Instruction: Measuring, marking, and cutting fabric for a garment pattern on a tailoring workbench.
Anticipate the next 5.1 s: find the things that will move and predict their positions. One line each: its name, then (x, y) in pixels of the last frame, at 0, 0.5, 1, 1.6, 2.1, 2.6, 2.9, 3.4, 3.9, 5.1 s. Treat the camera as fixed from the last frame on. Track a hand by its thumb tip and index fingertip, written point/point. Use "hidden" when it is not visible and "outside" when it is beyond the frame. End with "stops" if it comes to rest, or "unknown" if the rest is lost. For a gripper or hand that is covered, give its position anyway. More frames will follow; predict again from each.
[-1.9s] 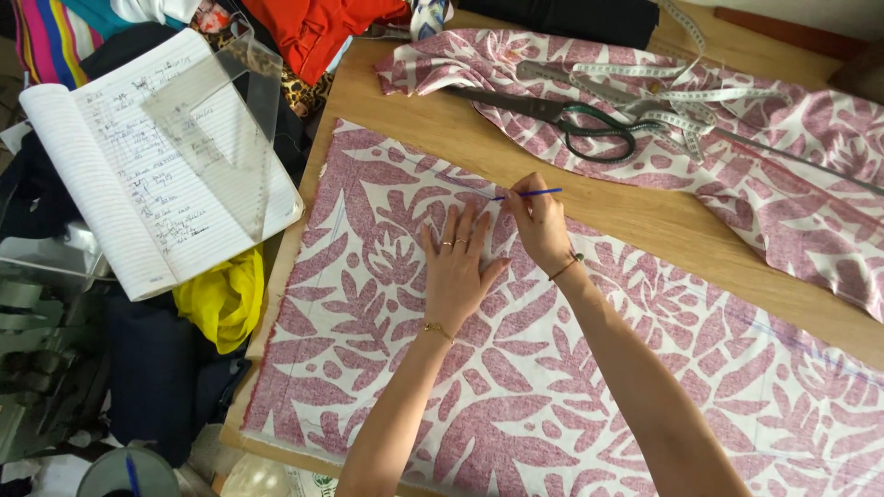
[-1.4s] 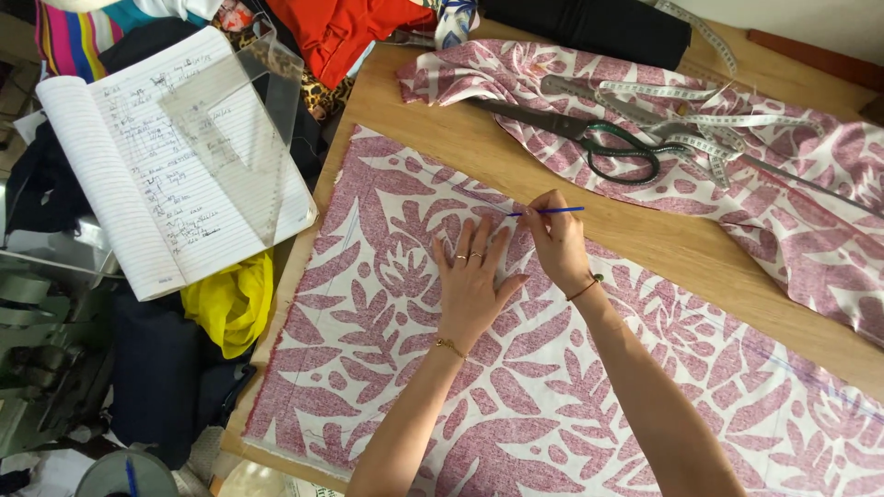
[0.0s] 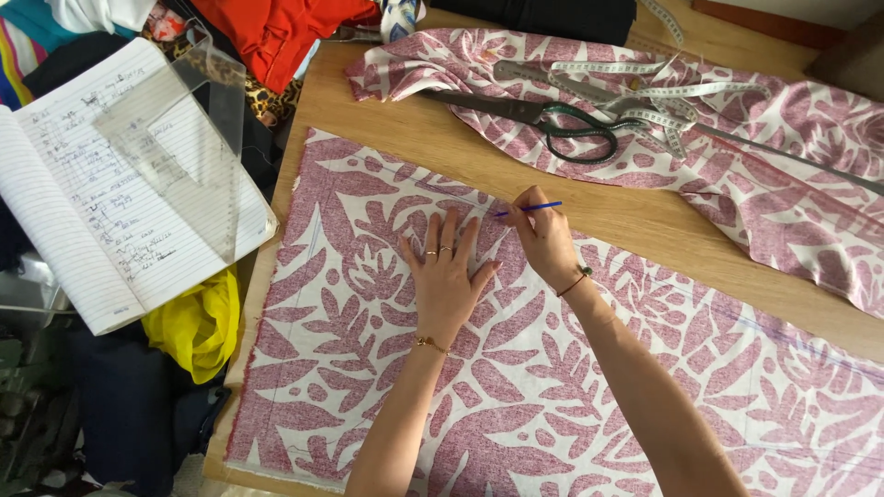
blue pen: (529, 208) (572, 220) (574, 226) (595, 235) (606, 238) (622, 245) (654, 274) (718, 469) outside outside
left hand: (499, 265)/(475, 221) (501, 263)/(477, 220) (501, 265)/(478, 220) (502, 267)/(481, 224) (501, 264)/(479, 222) (503, 265)/(483, 224) (507, 268)/(487, 223) (525, 275)/(506, 236) (711, 417)/(709, 365) (864, 431)/(882, 381)
right hand: (513, 207)/(519, 210) (552, 215)/(559, 221) (556, 222)/(563, 228) (578, 231)/(586, 237) (589, 234)/(595, 242) (603, 239)/(610, 248) (627, 272)/(626, 278) (702, 450)/(686, 443) (820, 491)/(790, 478) outside

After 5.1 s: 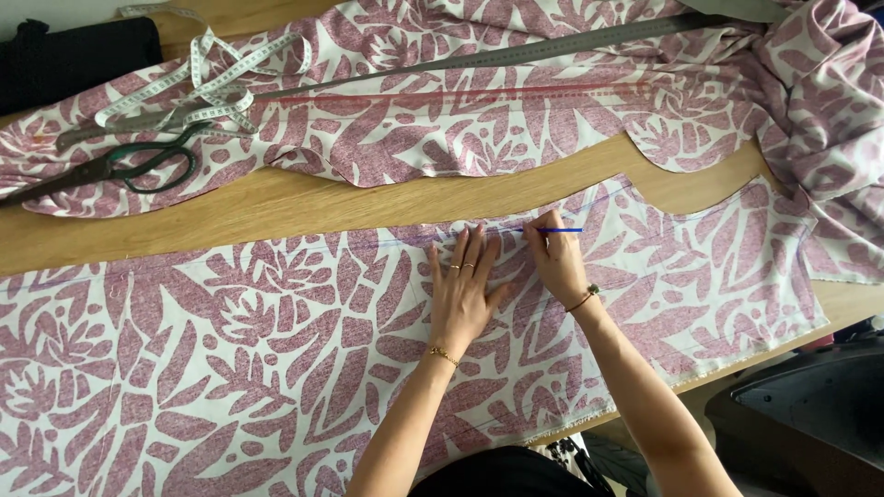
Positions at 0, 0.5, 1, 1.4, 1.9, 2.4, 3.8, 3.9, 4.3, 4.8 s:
blue pen: (544, 231) (555, 222) (576, 217) (582, 213) (529, 215) (502, 219) (415, 404) (406, 425) outside outside
left hand: (510, 286)/(494, 239) (510, 283)/(492, 237) (511, 284)/(493, 237) (510, 284)/(491, 237) (499, 274)/(470, 237) (499, 272)/(468, 237) (426, 374)/(426, 372) (417, 395)/(416, 393) outside outside
right hand: (530, 225)/(536, 228) (539, 222)/(544, 224) (554, 214)/(562, 220) (562, 212)/(568, 215) (504, 219)/(511, 223) (487, 221)/(496, 221) (466, 355)/(465, 347) (465, 361)/(462, 354) (368, 473)/(361, 463) outside

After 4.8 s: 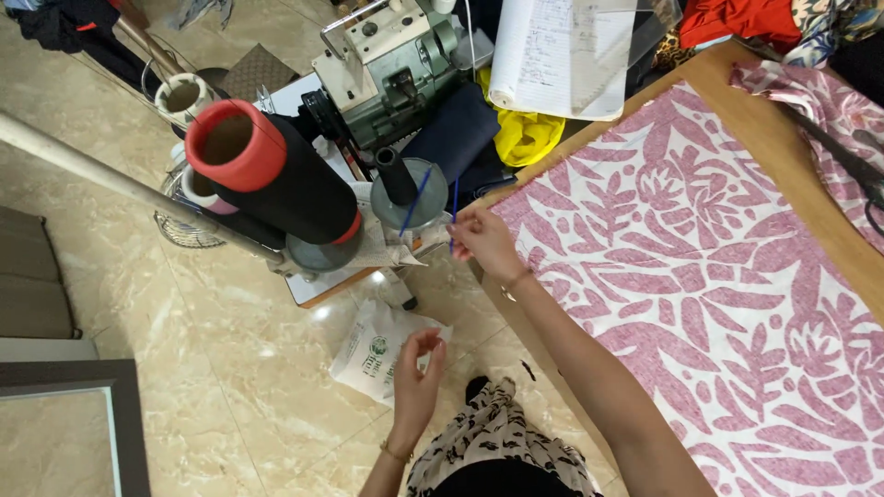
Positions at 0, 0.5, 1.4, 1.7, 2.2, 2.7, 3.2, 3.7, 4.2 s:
blue pen: (454, 214) (433, 192) (437, 162) stops
large tailor's scissors with dark green handles: (852, 166) (852, 166) (852, 166) (852, 166) (852, 166) (814, 171) (817, 235) (586, 330) (498, 331)
left hand: (442, 344)/(440, 335) (431, 355)/(430, 348) (479, 312)/(483, 303) (543, 345)/(548, 332) (574, 342)/(576, 328) (504, 275)/(496, 260) (479, 207)/(479, 187) (493, 233)/(481, 226) (500, 240)/(485, 236)
right hand: (451, 226)/(455, 225) (414, 206)/(416, 194) (464, 227)/(470, 220) (644, 280)/(643, 271) (831, 263)/(840, 243) (832, 240)/(851, 230) (823, 365)/(840, 364) (518, 382)/(556, 366) (476, 373)/(476, 352)

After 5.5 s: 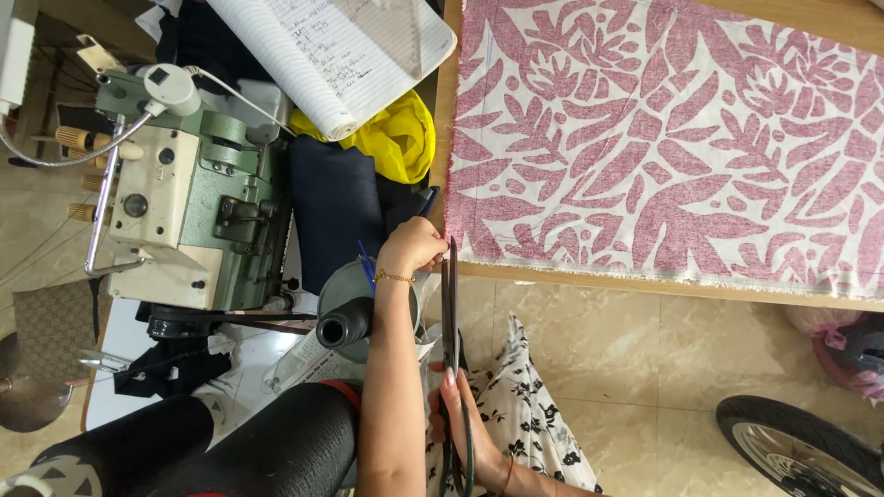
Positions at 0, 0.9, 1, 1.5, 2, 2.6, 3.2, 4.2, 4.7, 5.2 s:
large tailor's scissors with dark green handles: (452, 352) (451, 327) (451, 328) (450, 329) (449, 329) (452, 322) (452, 291) (450, 252) (448, 226) (464, 218)
right hand: (449, 375)/(431, 373) (448, 344)/(430, 351) (448, 345)/(430, 354) (446, 344)/(430, 357) (449, 343)/(434, 364) (451, 337)/(435, 355) (451, 301)/(435, 324) (455, 261)/(434, 290) (452, 230)/(438, 265) (465, 229)/(447, 262)

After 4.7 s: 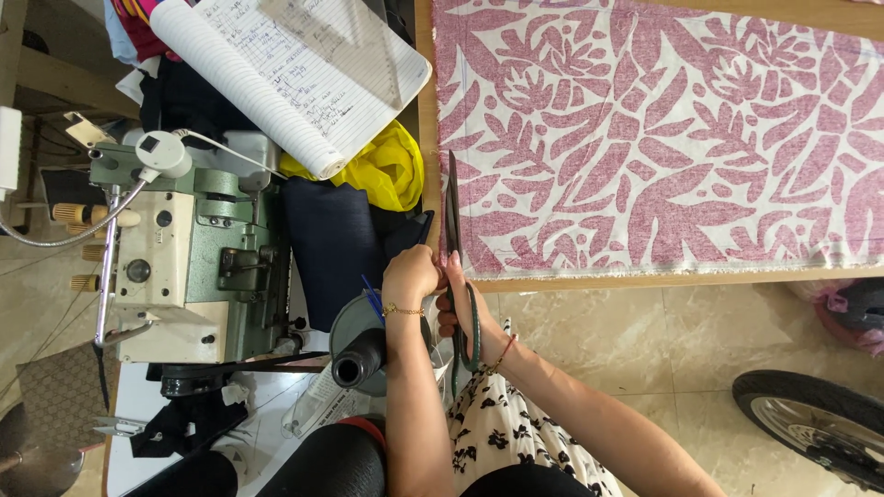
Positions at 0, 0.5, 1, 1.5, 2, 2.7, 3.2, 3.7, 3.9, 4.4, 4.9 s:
large tailor's scissors with dark green handles: (453, 254) (465, 248) (463, 249) (465, 241) (467, 232) (470, 212) (473, 198) (476, 198) (478, 197) (479, 178) (478, 166)
left hand: (437, 269)/(432, 265) (436, 265)/(433, 264) (451, 169)/(442, 169) (452, 186)/(445, 190) (456, 187)/(447, 193) (451, 189)/(440, 196) (449, 192)/(440, 199) (457, 144)/(443, 151) (463, 132)/(454, 139) (463, 138)/(457, 146) (461, 140)/(454, 148)
right hand: (456, 254)/(444, 290) (469, 253)/(453, 287) (465, 254)/(446, 283) (465, 249)/(450, 277) (469, 242)/(454, 270) (471, 220)/(456, 251) (473, 205)/(458, 236) (475, 205)/(460, 238) (478, 204)/(460, 238) (478, 186)/(463, 219) (479, 171)/(462, 208)

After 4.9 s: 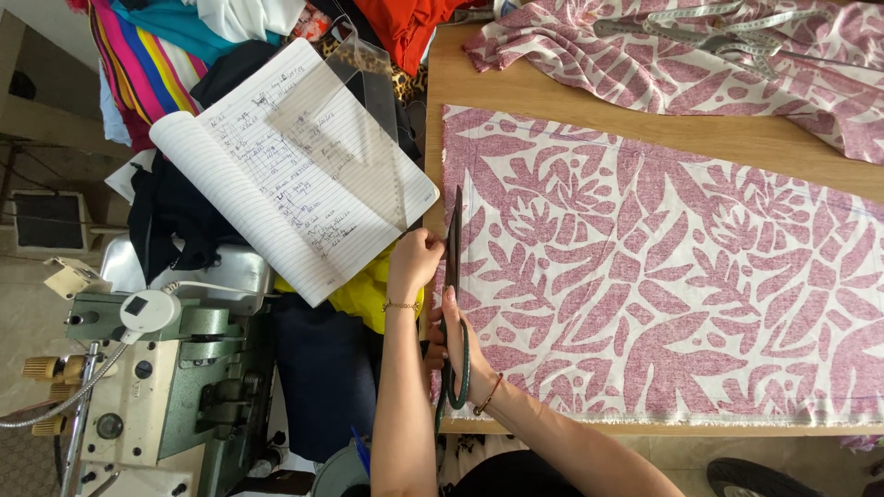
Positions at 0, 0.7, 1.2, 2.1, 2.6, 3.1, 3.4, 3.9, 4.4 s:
large tailor's scissors with dark green handles: (452, 282) (451, 266) (451, 250) (450, 233) (450, 227) (456, 220) (455, 217) (456, 208) (456, 207)
right hand: (451, 288)/(434, 321) (452, 271)/(436, 304) (452, 254)/(439, 289) (451, 233)/(438, 270) (452, 227)/(442, 267) (455, 218)/(443, 258) (455, 215)/(442, 256) (454, 207)/(438, 245) (456, 203)/(441, 241)

